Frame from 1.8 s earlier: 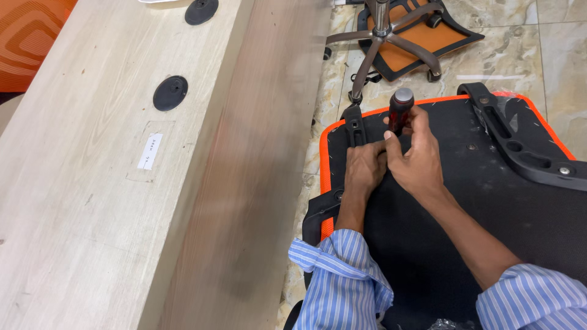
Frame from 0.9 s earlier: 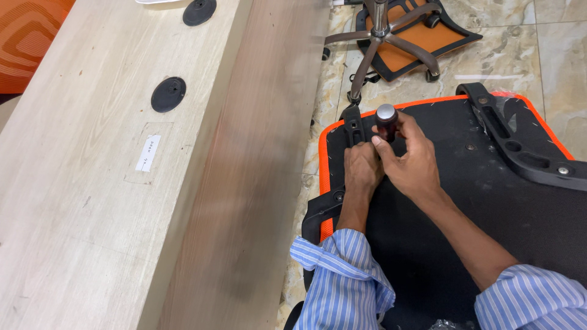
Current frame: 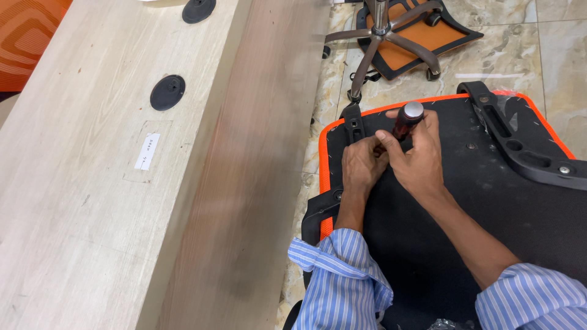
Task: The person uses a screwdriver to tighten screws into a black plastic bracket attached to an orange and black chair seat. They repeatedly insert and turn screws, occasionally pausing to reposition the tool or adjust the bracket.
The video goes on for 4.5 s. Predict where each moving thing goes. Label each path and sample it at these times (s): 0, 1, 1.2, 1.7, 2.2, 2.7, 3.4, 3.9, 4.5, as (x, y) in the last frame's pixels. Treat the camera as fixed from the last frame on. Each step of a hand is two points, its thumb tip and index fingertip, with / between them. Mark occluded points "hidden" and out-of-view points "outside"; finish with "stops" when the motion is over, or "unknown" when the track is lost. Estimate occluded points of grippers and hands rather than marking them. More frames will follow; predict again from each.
right hand: (378, 134)/(392, 115) (375, 137)/(405, 104) (381, 133)/(392, 117) (379, 134)/(397, 119) (377, 136)/(393, 116) (381, 134)/(395, 110) (387, 133)/(402, 103) (384, 132)/(405, 99) (380, 134)/(402, 103)

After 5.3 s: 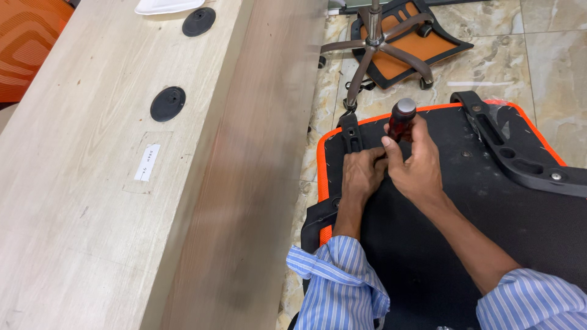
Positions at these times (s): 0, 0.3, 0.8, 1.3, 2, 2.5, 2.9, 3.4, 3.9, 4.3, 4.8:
red and black screwdriver: (396, 129) (397, 140) (402, 132) (406, 136) (430, 120) (413, 127) (396, 140) (381, 154) (376, 161) (371, 163) (372, 163)
left hand: (388, 158)/(387, 154) (387, 158)/(382, 151) (390, 159)/(388, 150) (390, 162)/(385, 153) (381, 151)/(375, 145) (330, 157)/(330, 147) (349, 186)/(347, 174) (347, 198)/(347, 195) (339, 204)/(353, 196) (338, 199)/(349, 195) (338, 201)/(347, 193)
right hand: (383, 138)/(397, 117) (377, 142)/(392, 118) (385, 137)/(402, 118) (383, 139)/(403, 112) (406, 123)/(435, 95) (392, 133)/(419, 105) (380, 147)/(399, 124) (364, 162)/(383, 139) (360, 167)/(378, 148) (356, 170)/(373, 147) (356, 171)/(371, 152)

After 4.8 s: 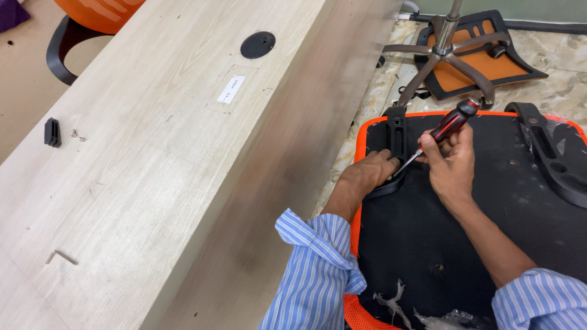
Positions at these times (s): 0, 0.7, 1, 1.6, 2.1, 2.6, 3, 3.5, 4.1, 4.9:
red and black screwdriver: (441, 131) (438, 133) (433, 133) (419, 125) (375, 120) (286, 145) (263, 167) (264, 168) (274, 160) (292, 154)
bunch of black screws: hidden hidden hidden (358, 160) hidden hidden hidden (192, 152) (196, 139) (185, 155)
left hand: (387, 172)/(397, 168) (393, 178)/(397, 171) (389, 168)/(385, 170) (339, 140)/(361, 148) (300, 139)/(306, 145) (199, 163)/(199, 150) (194, 174)/(196, 159) (191, 172)/(182, 146) (187, 180)/(184, 151) (201, 144)/(190, 125)
right hand: (425, 135)/(441, 123) (421, 137)/(438, 125) (416, 138)/(432, 127) (404, 128)/(424, 110) (371, 113)/(378, 100) (277, 146)/(291, 133) (253, 173)/(263, 156) (255, 173)/(265, 155) (271, 165)/(279, 146) (293, 153)/(300, 140)

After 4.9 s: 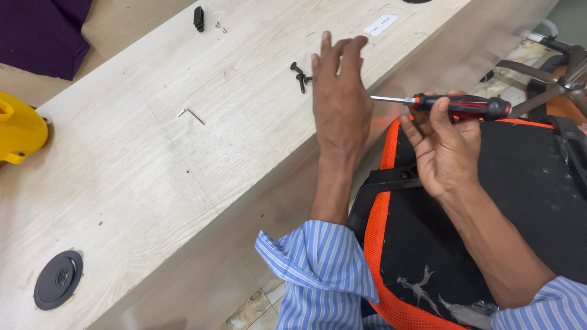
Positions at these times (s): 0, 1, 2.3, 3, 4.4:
red and black screwdriver: (437, 104) (569, 140) (545, 155) (530, 165) outside
orange and black chair seat with armrest brackets: (500, 220) (500, 220) (500, 220) (510, 226) (527, 251)
left hand: (357, 61)/(362, 37) (506, 187)/(509, 141) (469, 189)/(475, 160) (471, 199)/(479, 165) outside
right hand: (444, 100)/(450, 94) (562, 127)/(573, 129) (541, 142)/(545, 147) (514, 154)/(531, 154) outside

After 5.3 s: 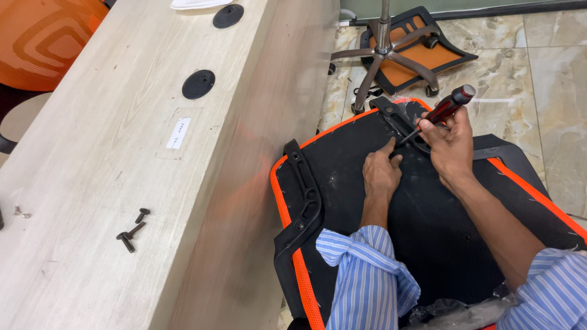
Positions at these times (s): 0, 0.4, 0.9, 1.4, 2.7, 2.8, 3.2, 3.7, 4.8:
red and black screwdriver: (437, 116) (414, 109) (403, 112) (395, 100) (408, 104) (408, 103) (416, 105) (405, 101) (397, 114)
left hand: (400, 158)/(392, 139) (400, 151)/(394, 141) (400, 141)/(397, 139) (397, 139)/(392, 138) (397, 142)/(396, 145) (399, 141)/(394, 141) (403, 141)/(397, 140) stops
right hand: (421, 123)/(437, 107) (403, 119)/(418, 105) (386, 125)/(411, 111) (385, 115)/(403, 105) (379, 101)/(407, 91) (380, 101)/(407, 91) (390, 110)/(408, 97) (386, 111)/(411, 104) (381, 123)/(403, 99)

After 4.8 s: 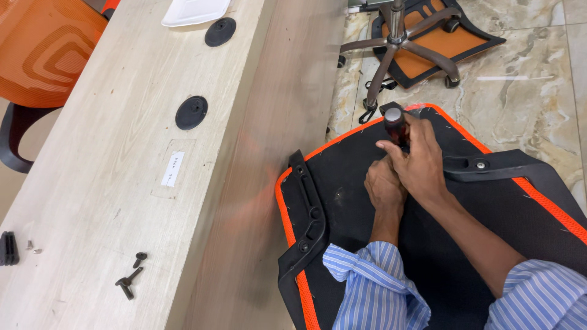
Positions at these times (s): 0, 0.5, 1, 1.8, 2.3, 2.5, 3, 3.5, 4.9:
red and black screwdriver: (397, 135) (404, 139) (403, 130) (413, 131) (408, 126) (415, 131) (402, 126) (410, 128) (406, 125)
left hand: (408, 159)/(401, 164) (405, 155)/(398, 166) (407, 161)/(400, 157) (409, 162)/(406, 153) (404, 161)/(403, 148) (407, 159)/(407, 153) stops
right hand: (379, 145)/(403, 117) (386, 146)/(404, 130) (390, 142)/(411, 120) (393, 140)/(421, 129) (400, 139)/(410, 117) (398, 139)/(416, 124) (394, 141)/(415, 112) (389, 143)/(416, 123) (396, 142)/(413, 112)

